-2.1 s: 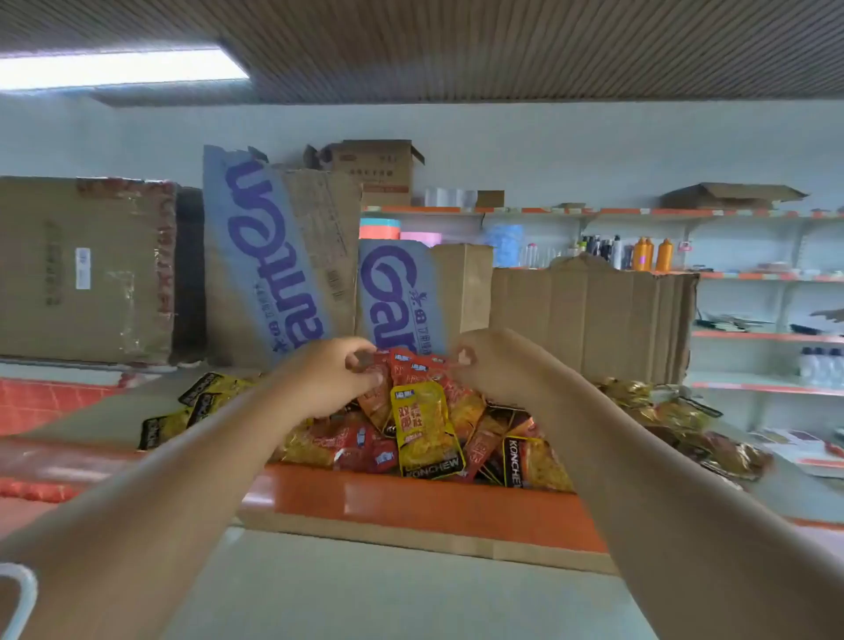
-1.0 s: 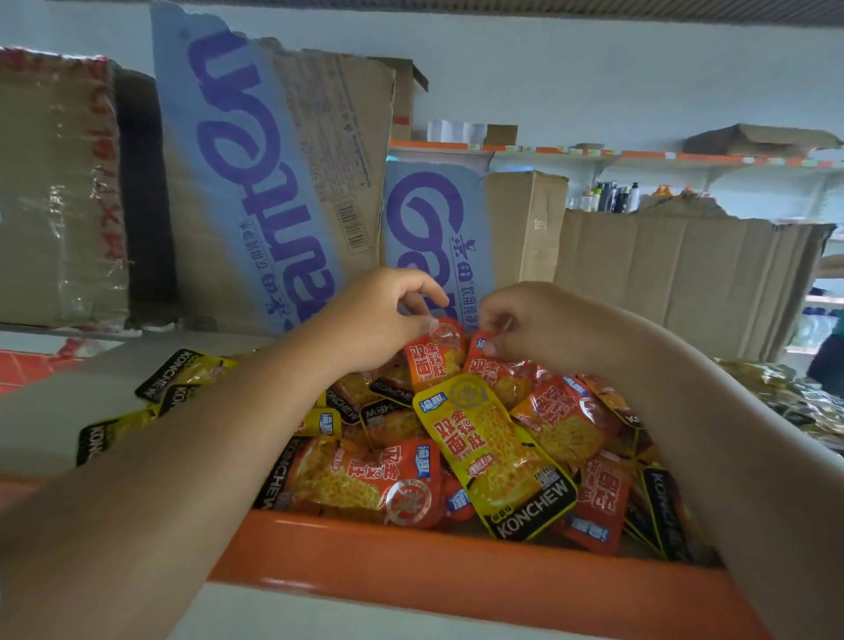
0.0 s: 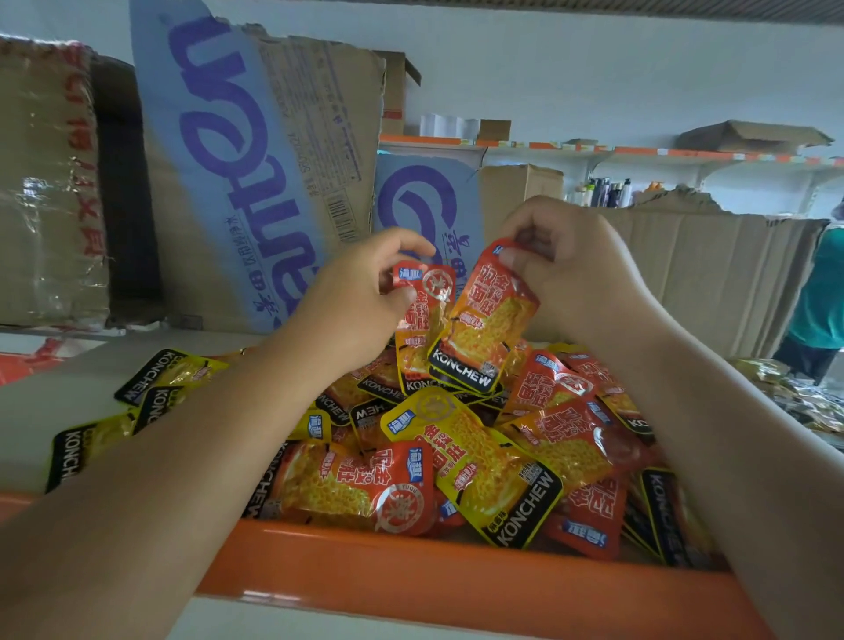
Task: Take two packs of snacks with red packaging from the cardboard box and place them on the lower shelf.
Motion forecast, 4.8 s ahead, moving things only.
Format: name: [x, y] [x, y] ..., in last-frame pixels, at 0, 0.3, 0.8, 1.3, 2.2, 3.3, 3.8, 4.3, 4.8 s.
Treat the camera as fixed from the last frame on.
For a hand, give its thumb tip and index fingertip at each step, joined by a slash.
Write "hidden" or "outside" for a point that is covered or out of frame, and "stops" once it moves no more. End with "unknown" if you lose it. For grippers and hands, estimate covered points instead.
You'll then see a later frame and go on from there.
red snack pack: [419, 325] [427, 340] [434, 333] [430, 330] [410, 269] outside outside outside outside
red snack pack: [484, 321] [477, 354] [487, 370] [472, 344] [485, 288] outside outside outside outside
left hand: [413, 288]/[438, 251] [425, 327]/[449, 309] [440, 346]/[473, 313] [453, 356]/[458, 325] [420, 307]/[413, 249] outside outside outside outside
right hand: [498, 254]/[496, 250] [484, 293]/[481, 296] [466, 325]/[451, 307] [460, 376]/[481, 342] [457, 308]/[469, 277] outside outside outside outside

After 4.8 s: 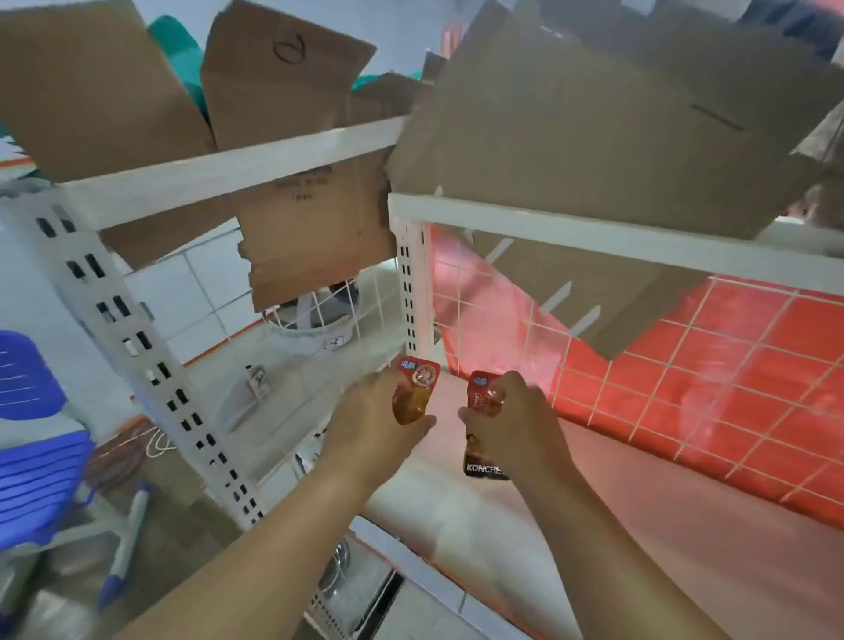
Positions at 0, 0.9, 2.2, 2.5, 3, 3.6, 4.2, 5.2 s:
red snack pack: [413, 391] [431, 384] [435, 381] [433, 384] [426, 383] [352, 372] hidden hidden
red snack pack: [484, 416] [440, 366] [445, 360] [446, 366] [420, 381] [420, 381] hidden hidden
left hand: [436, 418]/[411, 397] [430, 385]/[429, 370] [431, 388]/[426, 366] [428, 394]/[425, 374] [429, 398]/[426, 373] [842, 331]/outside unknown
right hand: [460, 408]/[492, 395] [440, 414]/[453, 396] [441, 394]/[458, 389] [439, 401]/[455, 394] [453, 403]/[475, 380] outside unknown

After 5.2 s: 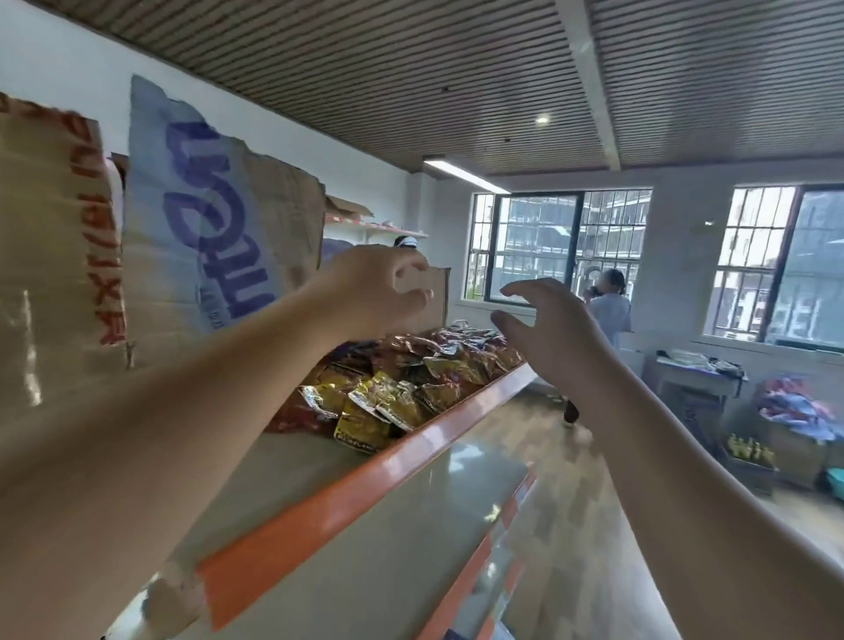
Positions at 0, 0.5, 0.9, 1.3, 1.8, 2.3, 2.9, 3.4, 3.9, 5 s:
red snack pack: hidden hidden [405, 345] [403, 346] [402, 348] [402, 332] [429, 267] [429, 246] hidden hidden
red snack pack: hidden hidden [429, 349] [426, 349] [413, 323] [420, 306] [444, 270] [449, 253] [38, 319] hidden
left hand: [428, 287]/[425, 259] [419, 291]/[416, 272] [414, 314]/[406, 313] [414, 348]/[388, 333] [409, 350]/[394, 345] [397, 345]/[392, 329] [412, 288]/[419, 263] [414, 280]/[416, 242] unknown
right hand: [492, 313]/[501, 289] [443, 307]/[446, 298] [419, 337]/[423, 333] [409, 355]/[415, 341] [410, 333]/[412, 321] [412, 317]/[417, 306] [431, 285]/[438, 276] [429, 275]/[435, 259] outside/[37, 368] unknown

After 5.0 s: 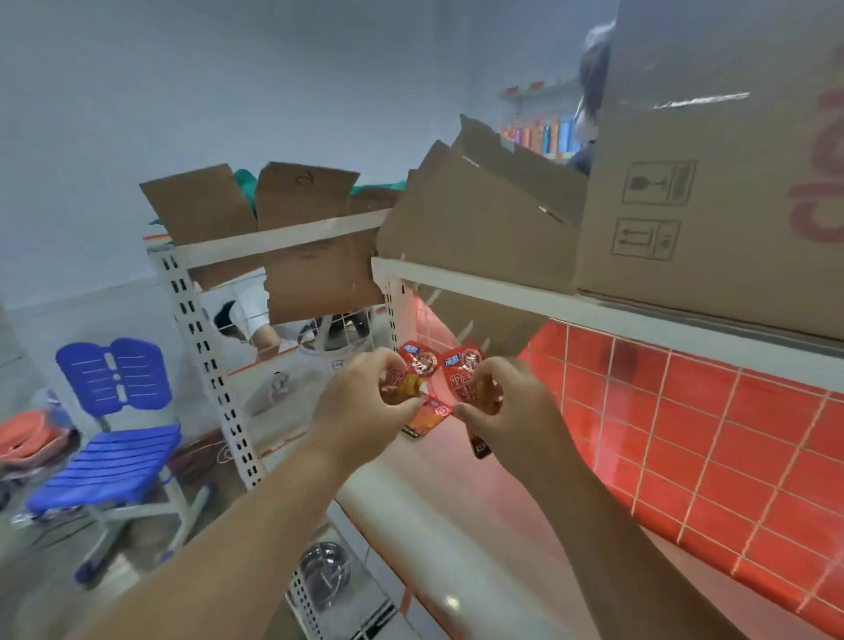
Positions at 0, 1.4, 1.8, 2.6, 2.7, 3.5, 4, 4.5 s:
red snack pack: [406, 373] [452, 442] [452, 438] [447, 431] stops
red snack pack: [471, 389] [469, 451] [469, 448] stops
left hand: [426, 400]/[408, 375] [436, 446]/[453, 437] [438, 440]/[455, 428] [435, 422]/[448, 418] [437, 408]/[449, 404] [731, 339]/outside unknown
right hand: [455, 409]/[471, 387] [458, 457]/[474, 441] [460, 453]/[474, 443] [469, 446]/[480, 437] [467, 432]/[477, 429] outside unknown

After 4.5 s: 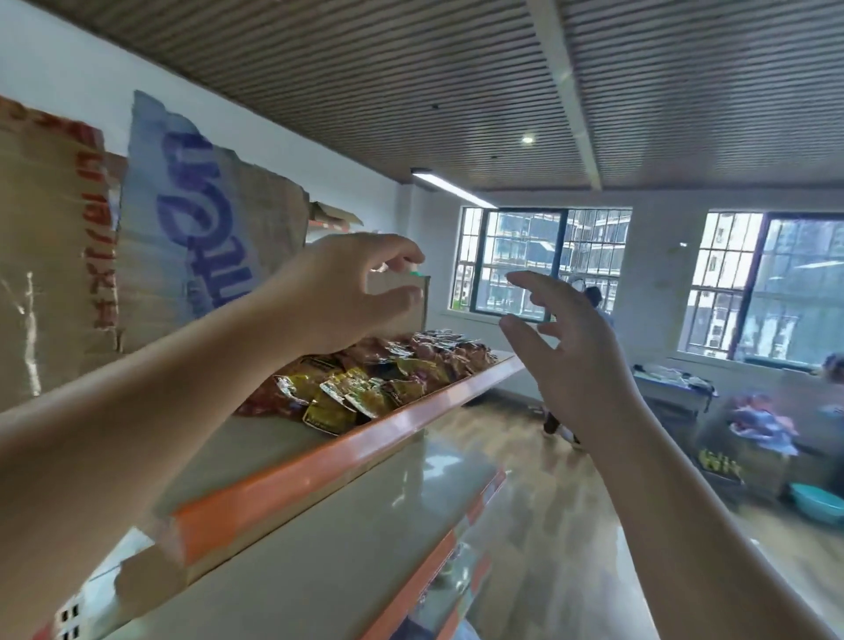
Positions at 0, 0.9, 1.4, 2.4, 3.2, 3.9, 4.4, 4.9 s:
red snack pack: hidden hidden [423, 345] [434, 328] [438, 281] [330, 323] hidden hidden
red snack pack: hidden hidden [422, 336] [432, 306] [463, 280] [369, 302] outside hidden
left hand: [420, 287]/[424, 251] [441, 297]/[439, 284] [435, 349]/[418, 348] [436, 343]/[445, 317] [436, 299]/[435, 274] [338, 364]/[320, 308] unknown
right hand: [505, 317]/[505, 272] [454, 301]/[450, 283] [426, 338]/[425, 337] [430, 319]/[434, 308] [457, 294]/[463, 282] [360, 341]/[371, 307] unknown

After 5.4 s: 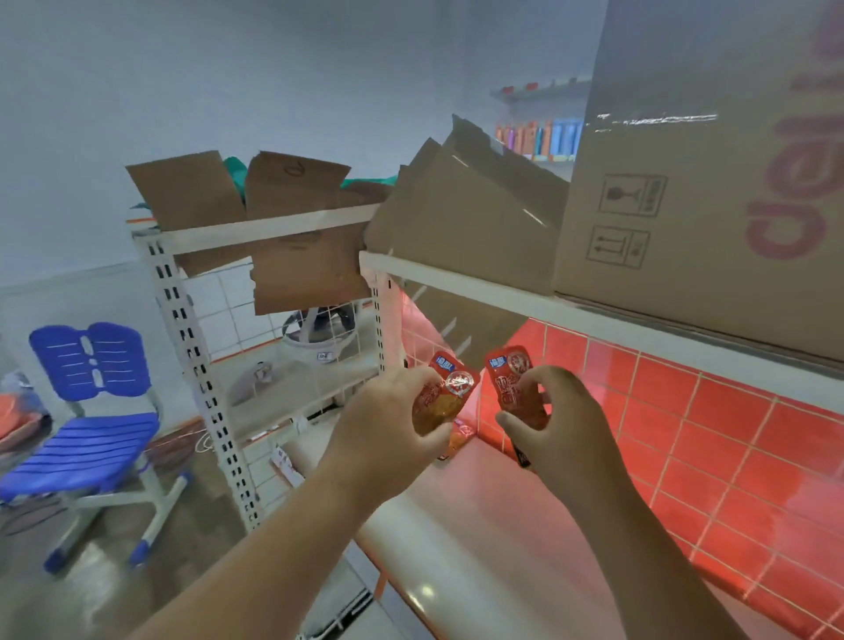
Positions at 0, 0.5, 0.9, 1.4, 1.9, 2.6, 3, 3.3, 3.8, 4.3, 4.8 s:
red snack pack: [442, 393] [465, 430] [475, 446] [471, 451] [469, 453] hidden hidden hidden hidden hidden hidden
red snack pack: [517, 393] [489, 450] [492, 464] [495, 471] [494, 470] hidden hidden hidden hidden hidden hidden
left hand: [457, 425]/[445, 389] [470, 435]/[468, 426] [485, 446]/[477, 443] [466, 459]/[475, 444] [465, 454]/[475, 442] [492, 398]/[520, 384] [667, 335]/[745, 299] unknown
right hand: [497, 419]/[517, 390] [484, 458]/[478, 442] [492, 449]/[497, 463] [482, 481]/[503, 468] [485, 476]/[503, 467] [517, 402]/[538, 381] [774, 374]/[839, 291] unknown

